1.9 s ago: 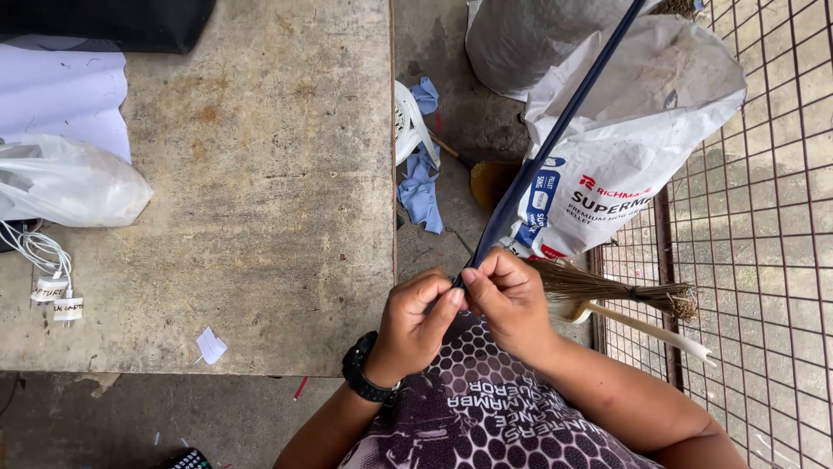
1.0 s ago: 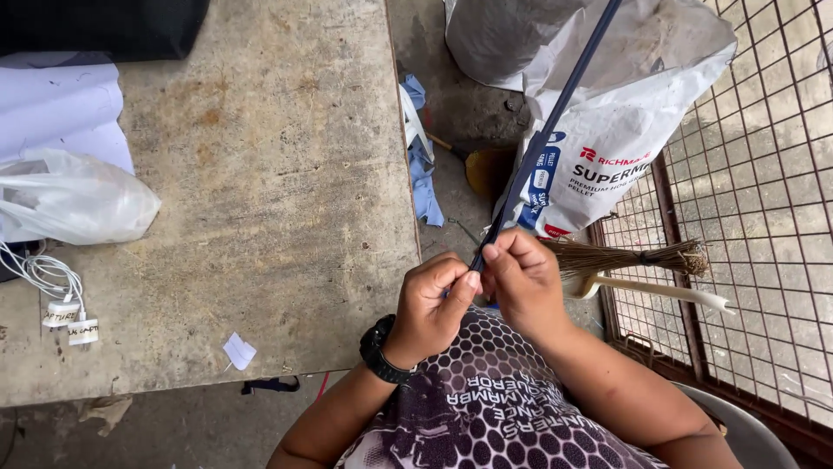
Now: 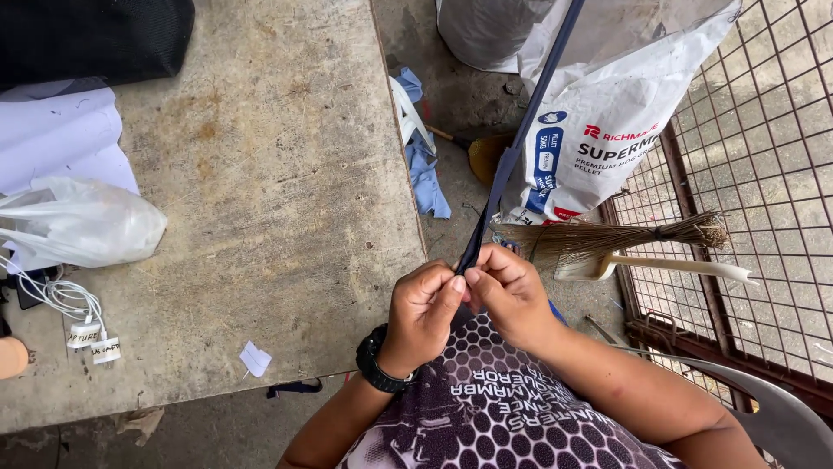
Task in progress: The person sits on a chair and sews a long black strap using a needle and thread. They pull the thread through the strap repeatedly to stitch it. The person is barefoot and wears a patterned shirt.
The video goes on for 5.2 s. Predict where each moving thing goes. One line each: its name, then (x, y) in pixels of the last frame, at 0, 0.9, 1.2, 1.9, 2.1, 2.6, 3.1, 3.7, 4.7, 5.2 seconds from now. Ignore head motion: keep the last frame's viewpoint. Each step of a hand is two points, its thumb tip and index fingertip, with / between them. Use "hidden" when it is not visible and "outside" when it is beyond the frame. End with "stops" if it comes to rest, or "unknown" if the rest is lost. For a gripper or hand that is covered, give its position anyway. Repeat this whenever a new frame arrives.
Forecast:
long dark navy fabric strap: (522, 134) (535, 145) (530, 148) (531, 146) (521, 160) (523, 161) (524, 124) (518, 140) (508, 187) (516, 172)
left hand: (463, 275)/(472, 301) (468, 298)/(478, 324) (467, 297)/(476, 319) (471, 275)/(475, 295) (464, 296)/(472, 320) (459, 310)/(464, 331) (450, 292)/(456, 310) (439, 321)/(445, 343) (442, 344)/(452, 366) (444, 331)/(454, 351)
right hand: (469, 271)/(466, 279) (477, 275)/(485, 295) (472, 285)/(476, 298) (482, 253)/(492, 274) (480, 271)/(483, 289) (477, 279)/(481, 292) (481, 256)/(491, 272) (474, 280)/(481, 293) (476, 309)/(471, 320) (471, 290)/(480, 307)

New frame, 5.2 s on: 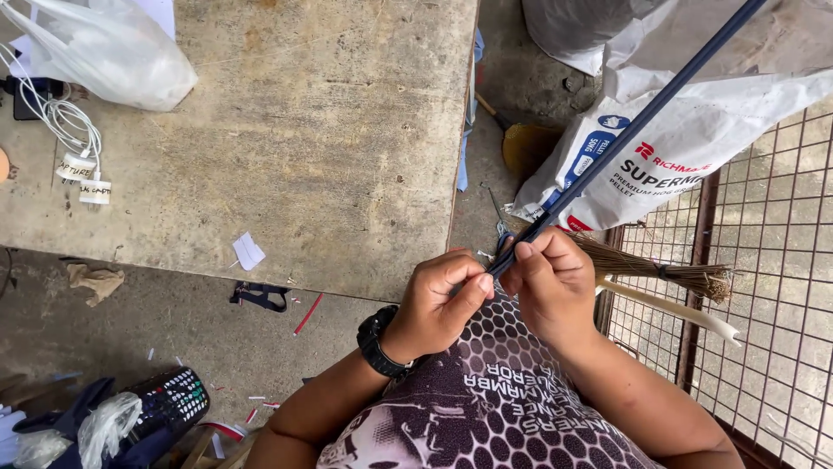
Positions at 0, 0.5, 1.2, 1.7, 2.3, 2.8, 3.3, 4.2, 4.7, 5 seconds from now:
long dark navy fabric strap: (627, 134) (621, 144) (608, 152) (602, 159) (602, 157) (602, 165) (599, 175) (591, 167) (538, 200) (530, 196)
left hand: (490, 273)/(490, 297) (497, 274)/(490, 298) (482, 279)/(480, 304) (475, 289)/(471, 316) (474, 292)/(472, 316) (476, 299)/(472, 325) (465, 311)/(464, 334) (456, 319)/(448, 340) (424, 319)/(430, 326) (443, 296)/(451, 308)
right hand: (519, 246)/(521, 266) (519, 254)/(520, 275) (505, 259)/(510, 280) (491, 274)/(497, 295) (495, 268)/(499, 285) (486, 286)/(488, 307) (490, 281)/(493, 306) (491, 267)/(492, 284) (484, 254)/(489, 277) (484, 250)/(492, 274)

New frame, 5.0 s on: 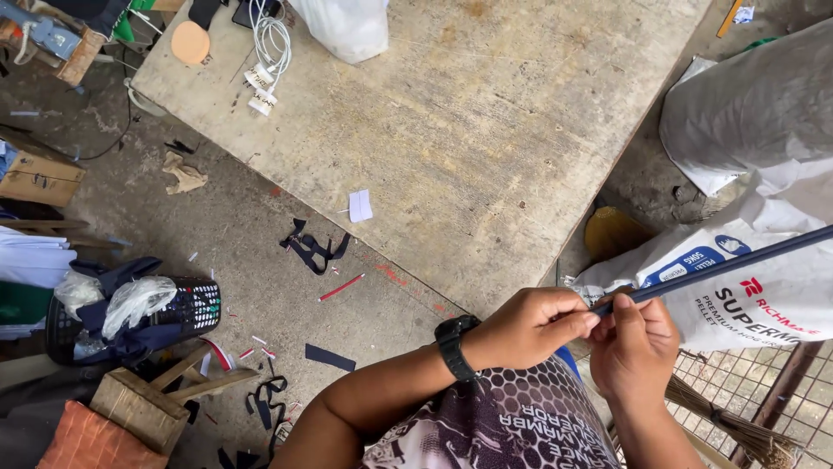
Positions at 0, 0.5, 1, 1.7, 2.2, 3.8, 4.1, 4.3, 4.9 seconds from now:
long dark navy fabric strap: (716, 270) (720, 265) (730, 259) (809, 240) outside outside outside outside outside
left hand: (592, 322)/(588, 336) (541, 331)/(532, 344) (561, 325)/(541, 339) (593, 328)/(580, 347) (593, 324)/(574, 349) unknown
right hand: (621, 300)/(620, 326) (613, 299)/(612, 323) (608, 296)/(608, 321) (617, 298)/(605, 309) (820, 261)/(796, 246) outside outside outside outside

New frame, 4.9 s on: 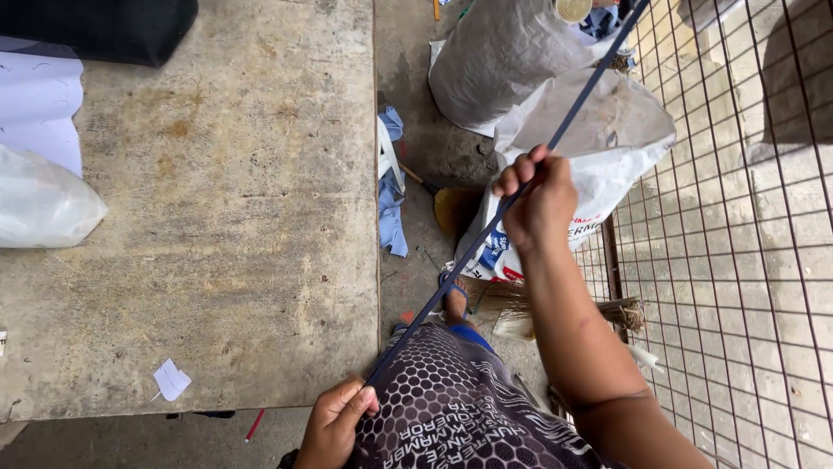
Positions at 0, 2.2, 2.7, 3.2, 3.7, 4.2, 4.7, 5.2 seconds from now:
long dark navy fabric strap: (510, 199) (563, 61) (484, 211) (511, 301) (504, 341) (455, 307) (493, 189) (631, 31)
right hand: (542, 159)/(536, 159) outside (524, 162)/(520, 158) (464, 377)/(449, 384) outside (452, 392)/(435, 368) (611, 45)/(601, 40) outside

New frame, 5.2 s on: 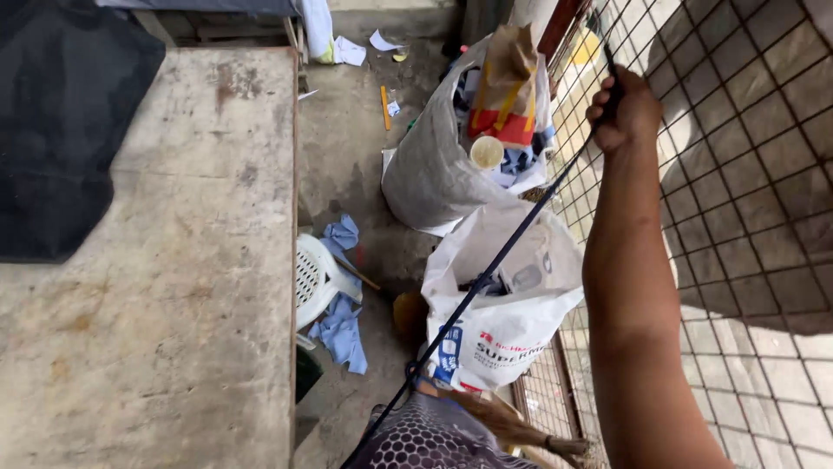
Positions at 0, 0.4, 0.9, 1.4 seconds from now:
long dark navy fabric strap: (508, 246) (527, 211) (546, 209) (549, 194)
left hand: (306, 446)/(293, 449) (548, 98)/(542, 109) (610, 42)/(594, 55) (601, 49)/(592, 51)
right hand: (619, 78)/(615, 79) (593, 84)/(586, 87) (610, 82)/(606, 85) (649, 50)/(645, 54)

